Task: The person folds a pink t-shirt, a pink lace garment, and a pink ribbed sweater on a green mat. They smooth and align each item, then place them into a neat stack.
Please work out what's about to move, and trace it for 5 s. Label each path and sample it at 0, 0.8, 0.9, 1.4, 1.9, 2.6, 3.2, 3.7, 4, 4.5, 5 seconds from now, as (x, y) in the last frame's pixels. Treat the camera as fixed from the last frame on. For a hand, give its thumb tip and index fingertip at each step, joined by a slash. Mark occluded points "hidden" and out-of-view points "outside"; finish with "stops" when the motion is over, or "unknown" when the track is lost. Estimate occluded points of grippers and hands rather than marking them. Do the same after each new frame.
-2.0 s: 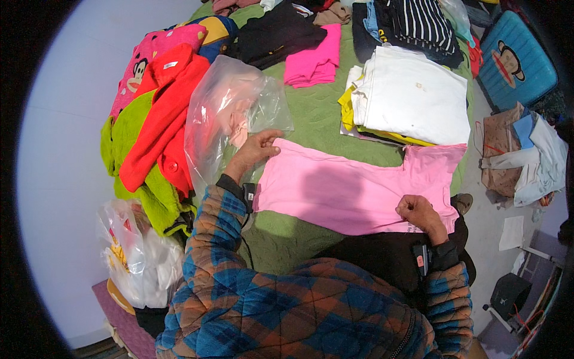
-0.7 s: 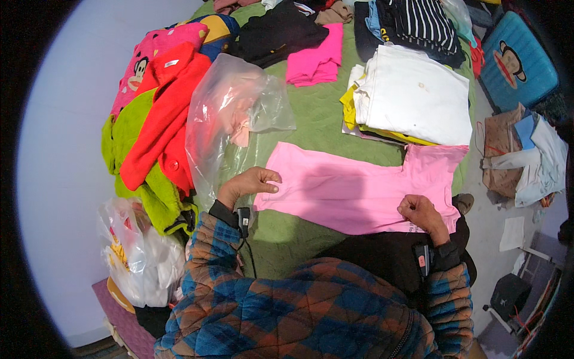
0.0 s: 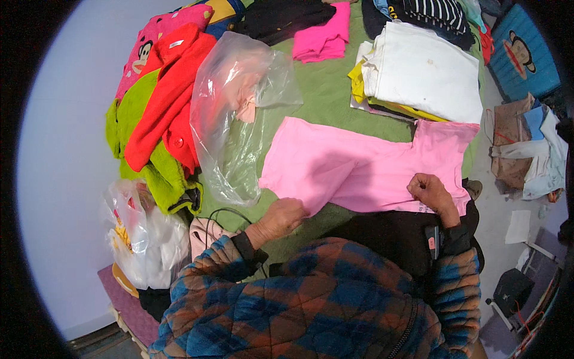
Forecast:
left hand: (302, 219)/(306, 214) (302, 219)/(306, 213) (304, 215)/(307, 209) (289, 140)/(285, 137) (290, 134)/(285, 130) (286, 121)/(280, 130) (283, 117)/(283, 118) (291, 137)/(291, 130) (292, 136)/(291, 130) (293, 123)/(291, 124) (285, 124)/(283, 121)

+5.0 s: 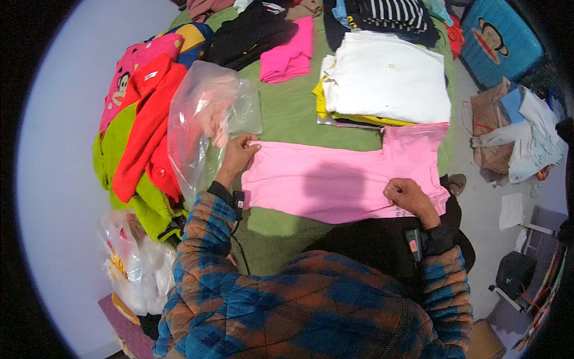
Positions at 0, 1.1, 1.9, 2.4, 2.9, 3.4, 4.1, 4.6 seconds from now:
light pink t-shirt: (346, 181) (349, 178) (332, 169) (336, 169) (333, 168) (337, 169) (344, 171) (329, 161)
left hand: (258, 146)/(256, 143) (258, 129)/(254, 129) (249, 129)/(249, 135) (256, 148)/(253, 146) (244, 163)/(243, 165) (250, 163)/(250, 165) (256, 156)/(258, 154) (227, 131)/(226, 126)
right hand: (385, 192)/(388, 197) (395, 162)/(396, 159) (383, 171)/(386, 155) (366, 218)/(364, 208) (366, 215)/(364, 207) (366, 215)/(363, 206) (365, 215)/(363, 208) (357, 210)/(358, 203)

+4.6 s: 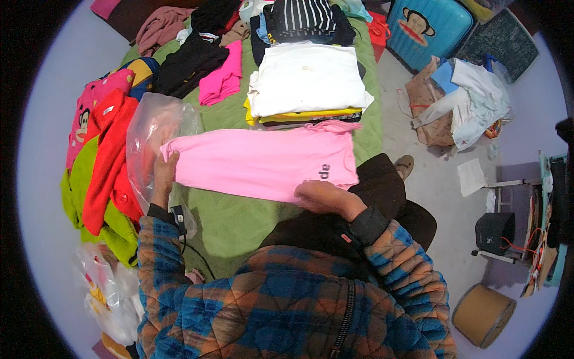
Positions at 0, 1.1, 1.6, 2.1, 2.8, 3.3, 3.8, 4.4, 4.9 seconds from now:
light pink t-shirt: (267, 164) (286, 167) (286, 163) (283, 163) (285, 162) (287, 162) (285, 162) (287, 165) (290, 164)
left hand: (177, 153)/(175, 150) (275, 159)/(265, 140) (314, 187)/(311, 167) (315, 189)/(317, 171) (309, 196)/(312, 175) (308, 192)/(310, 172) (320, 209)/(326, 201) (275, 152)/(282, 141) (293, 143)/(293, 138)
right hand: (301, 203)/(301, 197) (341, 156)/(337, 158) (339, 155)/(335, 159) (327, 167)/(324, 172) (318, 193)/(320, 193) (334, 204)/(333, 202) (322, 173)/(323, 177) (313, 197)/(314, 200) (313, 195)/(312, 198)

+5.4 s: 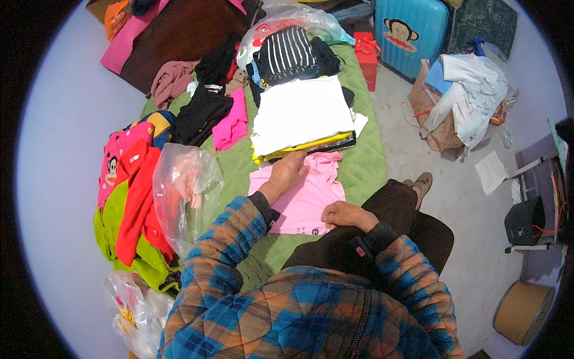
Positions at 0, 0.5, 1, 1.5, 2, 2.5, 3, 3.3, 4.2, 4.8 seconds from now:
left hand: (306, 168)/(304, 154) (307, 167)/(307, 159) (298, 179)/(294, 163) (303, 208)/(298, 187) (282, 203)/(276, 179) (286, 207)/(280, 184) (285, 217)/(281, 198) (304, 232)/(304, 225) (301, 231)/(301, 227) (259, 201)/(252, 200)
right hand: (325, 220)/(325, 222) (325, 226)/(324, 226) (324, 219)/(324, 221) (321, 199)/(321, 196) (322, 195)/(315, 171) (322, 198)/(317, 189) (337, 225)/(336, 218) (334, 230)/(335, 219) (338, 225)/(340, 223) (317, 204)/(316, 198)

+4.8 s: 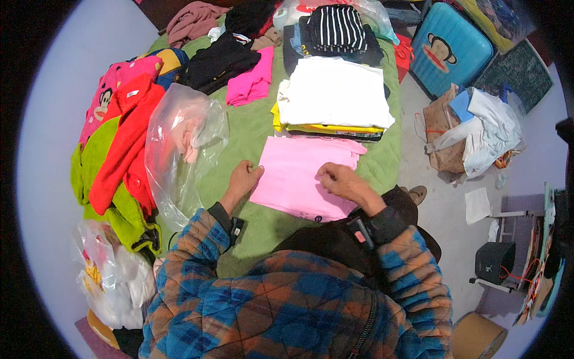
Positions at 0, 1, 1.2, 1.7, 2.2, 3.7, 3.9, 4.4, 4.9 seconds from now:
light pink t-shirt: (306, 176) (271, 178) (292, 177) (293, 177) (298, 202) (308, 175) (305, 177) (307, 179) (310, 187)
left hand: (262, 169)/(253, 167) (241, 171)/(244, 154) (292, 185)/(282, 157) (275, 167)/(268, 163) (308, 183)/(309, 171) (278, 184)/(272, 160) (285, 196)/(285, 158) (288, 183)/(292, 168) (289, 226)/(295, 215)
right hand: (326, 188)/(325, 182) (327, 203)/(325, 194) (331, 202)/(329, 197) (327, 205)/(324, 199) (319, 193)/(314, 170) (345, 186)/(343, 176) (323, 170)/(320, 153) (319, 172)/(312, 152) (333, 206)/(334, 205)

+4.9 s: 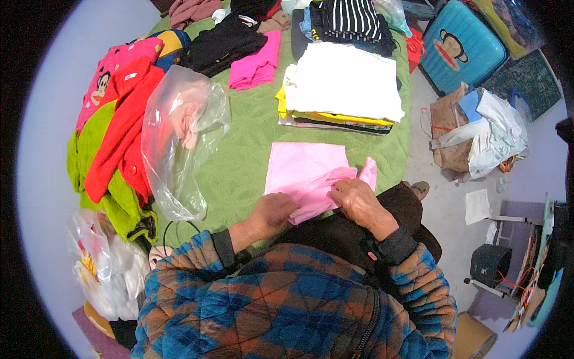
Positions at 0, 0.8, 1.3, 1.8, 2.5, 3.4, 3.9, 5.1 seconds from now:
light pink t-shirt: (314, 179) (310, 169) (313, 170) (309, 173) (309, 179) (345, 77) (346, 68) (356, 67)
left hand: (290, 218)/(297, 207) (279, 176)/(262, 142) (281, 175)/(272, 160) (278, 199)/(276, 194) (285, 189)/(286, 179) (307, 55)/(308, 59) (313, 104)/(315, 87) (335, 100)/(337, 87)
right hand: (337, 199)/(339, 199) (335, 170)/(342, 150) (340, 173)/(339, 160) (341, 189)/(342, 181) (352, 197)/(343, 186) (407, 88)/(412, 80) (377, 106)/(374, 95) (340, 100)/(338, 81)

